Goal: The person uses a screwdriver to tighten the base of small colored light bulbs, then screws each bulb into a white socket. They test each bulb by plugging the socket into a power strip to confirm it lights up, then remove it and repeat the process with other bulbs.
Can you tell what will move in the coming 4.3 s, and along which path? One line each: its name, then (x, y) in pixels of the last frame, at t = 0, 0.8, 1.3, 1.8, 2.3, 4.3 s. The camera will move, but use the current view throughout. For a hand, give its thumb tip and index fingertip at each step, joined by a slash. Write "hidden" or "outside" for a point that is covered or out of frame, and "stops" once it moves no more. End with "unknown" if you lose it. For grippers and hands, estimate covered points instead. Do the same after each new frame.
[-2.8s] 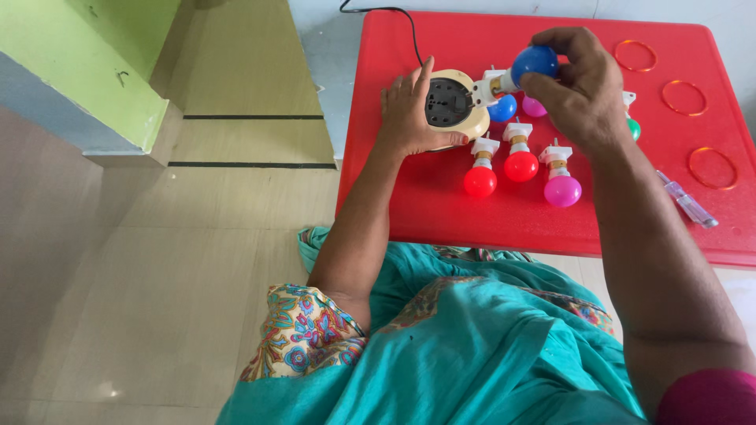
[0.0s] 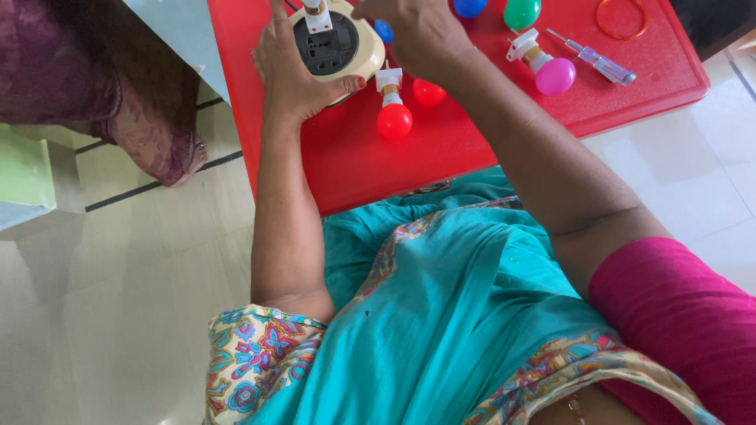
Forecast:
right hand: (391, 39)/(357, 21) (425, 27)/(393, 12) (422, 29)/(387, 12) unknown

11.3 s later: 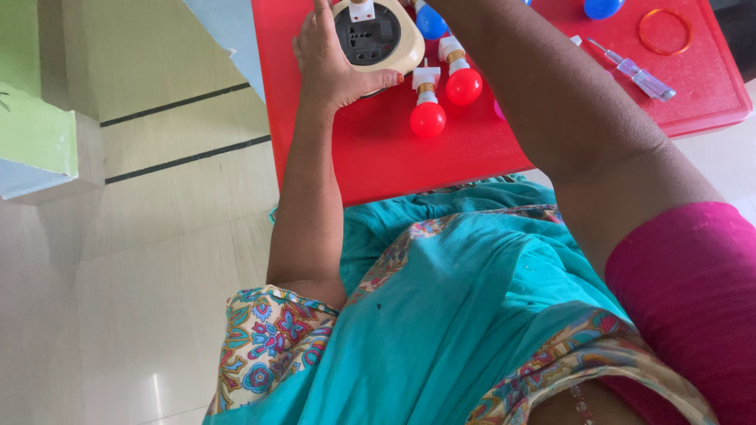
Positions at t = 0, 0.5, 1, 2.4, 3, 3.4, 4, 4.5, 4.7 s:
round cream power strip: (376, 39) (374, 35) (372, 36) (371, 33) (366, 36) (375, 58) (365, 51) stops
clear tester screwdriver: (637, 74) (637, 74) (637, 74) (637, 74) (635, 63) (649, 82) (686, 136) (610, 62) (620, 72)
red bulb: (428, 118) (428, 118) (428, 118) (428, 118) (428, 118) (428, 118) (412, 125) (420, 137) (431, 139)
white plug-in socket: (425, 80) (425, 80) (425, 80) (425, 80) (425, 80) (425, 80) (425, 80) (411, 102) (414, 96)
left hand: (395, 80)/outside (394, 76)/outside (393, 77)/outside (381, 74)/outside (374, 69)/outside (374, 74)/(305, 38) (417, 138)/(402, 104) (425, 148)/(416, 111) (436, 150)/(430, 119)

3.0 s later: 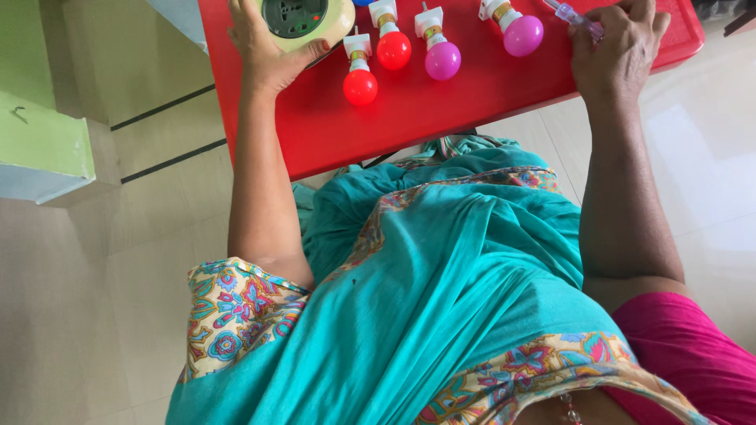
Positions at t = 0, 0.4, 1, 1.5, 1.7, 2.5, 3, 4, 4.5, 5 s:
round cream power strip: (302, 17) (300, 35) (274, 24) stops
clear tester screwdriver: (574, 18) (574, 32) (573, 77) (529, 14) (499, 18) stops
red bulb: (360, 86) (360, 86) (347, 99) (347, 107) (355, 107) (427, 77) (443, 77) (471, 50) (363, 97) (337, 81)
white plug-in socket: (357, 48) (357, 48) (357, 48) (339, 75) (340, 69) (389, 81) (401, 93) (334, 83) (333, 92) (324, 86)
left hand: (325, 51)/outside (317, 54)/(241, 23) (363, 114)/(339, 80) (366, 122)/(345, 85) (376, 123)/(359, 91) (399, 109)/(389, 53) (415, 121)/(403, 72) (345, 98)/(340, 67) (335, 98)/(339, 75) (325, 93)/(327, 67)
right hand: (582, 36)/(592, 28) (737, 75)/(705, 86) (578, 99)/(604, 47) (559, 45)/(550, 11) (529, 40)/(536, 6) (441, 73)/(436, 59) (451, 73)/(448, 69) (517, 54)/(497, 30) (390, 128)/(376, 90) (384, 112)/(375, 76)

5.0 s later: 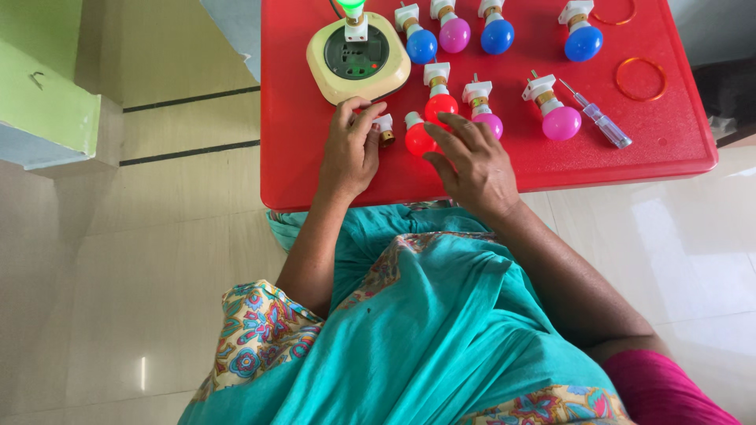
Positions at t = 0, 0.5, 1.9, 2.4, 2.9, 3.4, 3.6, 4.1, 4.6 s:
pink bulb: (488, 124) (489, 130) (561, 149) (551, 153) (550, 151) (579, 134) (515, 143) (471, 133) (471, 133)
white plug-in socket: (477, 94) (477, 94) (509, 146) (502, 148) (502, 147) (394, 72) (400, 76) (421, 101) (432, 102)
left hand: (375, 128)/(382, 105) (449, 139)/(432, 88) (500, 170)/(511, 120) (497, 169)/(507, 119) (496, 166)/(505, 115) (396, 87)/(381, 45) (404, 89)/(394, 48) (416, 112)/(427, 76) (429, 105)/(434, 85)
right hand: (430, 158)/(430, 124) (475, 145)/(495, 106) (572, 144)/(558, 121) (545, 148)/(553, 129) (537, 150)/(550, 131) (587, 134)/(591, 115) (509, 153)/(522, 122) (456, 158)/(471, 115) (465, 145)/(489, 113)

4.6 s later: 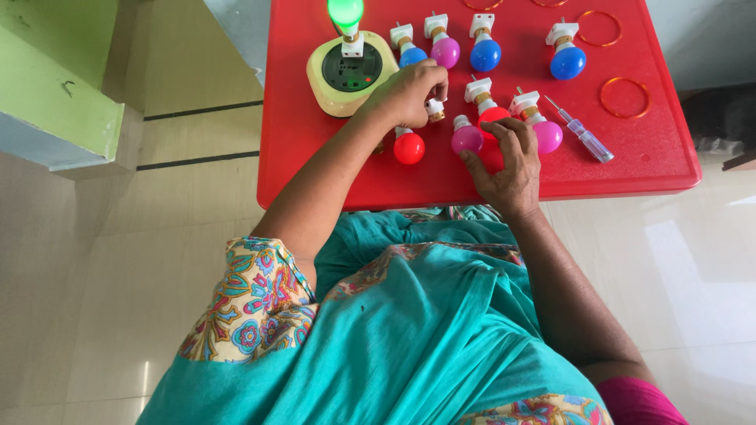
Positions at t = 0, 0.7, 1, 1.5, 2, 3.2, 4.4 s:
pink bulb: (445, 51) (445, 51) (457, 56) (500, 50) (522, 135) (558, 150) (523, 141)
white plug-in socket: (436, 26) (453, 18) (462, 14) (478, 6) (502, 96) (473, 126) (477, 140)
left hand: (430, 116)/(436, 97) (429, 52)/(445, 36) (439, 66)/(452, 48) (484, 85)/(500, 36) (492, 159)/(503, 93) (470, 149)/(472, 106) (473, 163)/(480, 122)
right hand: (463, 155)/(487, 125) (504, 144)/(507, 138) (501, 145)/(502, 142) (511, 142)/(509, 136) (522, 142)/(518, 109) (550, 152)/(567, 135) (503, 160)/(526, 130)

